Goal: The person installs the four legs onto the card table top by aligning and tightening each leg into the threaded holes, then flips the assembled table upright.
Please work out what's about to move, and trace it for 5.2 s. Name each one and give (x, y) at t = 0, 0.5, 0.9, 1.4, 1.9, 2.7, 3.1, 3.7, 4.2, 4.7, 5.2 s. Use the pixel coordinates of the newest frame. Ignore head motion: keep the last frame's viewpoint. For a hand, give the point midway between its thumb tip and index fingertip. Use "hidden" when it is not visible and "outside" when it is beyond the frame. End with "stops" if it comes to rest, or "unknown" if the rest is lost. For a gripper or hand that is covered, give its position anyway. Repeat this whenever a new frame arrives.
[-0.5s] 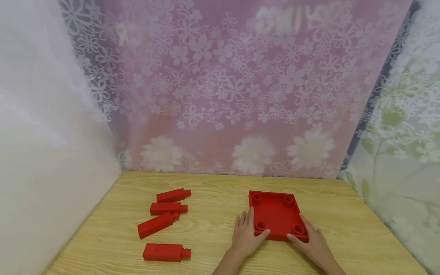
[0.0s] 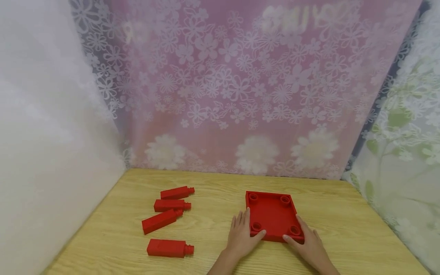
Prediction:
red square table top: (272, 217) (266, 221) (259, 222) (255, 223) (253, 224) (252, 225) stops
right hand: (294, 224) (286, 227) (280, 228) (276, 230) (273, 231) (273, 232) stops

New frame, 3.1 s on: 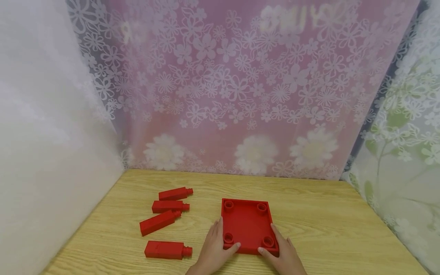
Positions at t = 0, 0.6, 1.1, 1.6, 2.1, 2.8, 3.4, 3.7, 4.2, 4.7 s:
red threaded table leg: (168, 250) (168, 250) (168, 250) (169, 250) (169, 250) (171, 245) (177, 235) (183, 228) (194, 216) (202, 206)
left hand: (235, 228) (232, 224) (199, 231) (179, 246) (178, 247) (179, 242) (183, 233) (189, 226) (199, 214) (206, 204)

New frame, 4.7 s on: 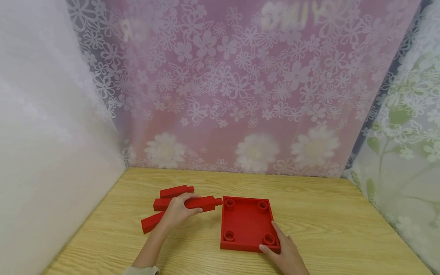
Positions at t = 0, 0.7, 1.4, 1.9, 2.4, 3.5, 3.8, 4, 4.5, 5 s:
red threaded table leg: (203, 204) (212, 195) (216, 191) (218, 190) (223, 190) (228, 189) (230, 191) stops
left hand: (207, 202) (217, 193) (219, 186) (223, 184) (231, 185) (235, 181) (237, 183) (237, 183) stops

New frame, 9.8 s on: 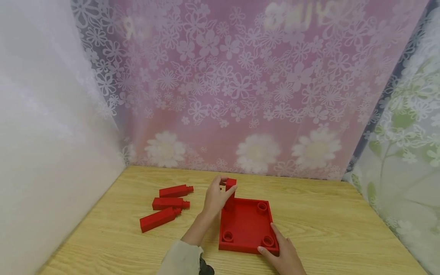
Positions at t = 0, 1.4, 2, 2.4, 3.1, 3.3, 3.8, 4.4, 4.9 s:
red threaded table leg: (160, 219) (160, 219) (160, 218) (159, 219) (161, 216) (163, 215) (172, 211) (189, 206) (200, 203)
left hand: (237, 182) (167, 206) (162, 216) (161, 217) (162, 216) (164, 215) (173, 212) (189, 206) (201, 203)

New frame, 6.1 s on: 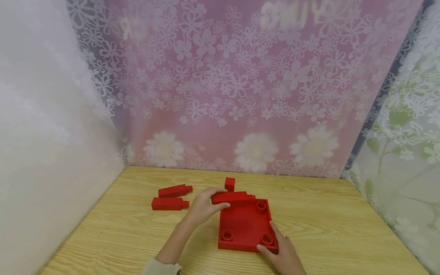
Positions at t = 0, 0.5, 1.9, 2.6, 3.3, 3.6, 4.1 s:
red threaded table leg: (233, 199) (240, 194) (258, 187) (262, 192) stops
left hand: (233, 198) (242, 192) (267, 178) (272, 184) (271, 184) (270, 184) (276, 182)

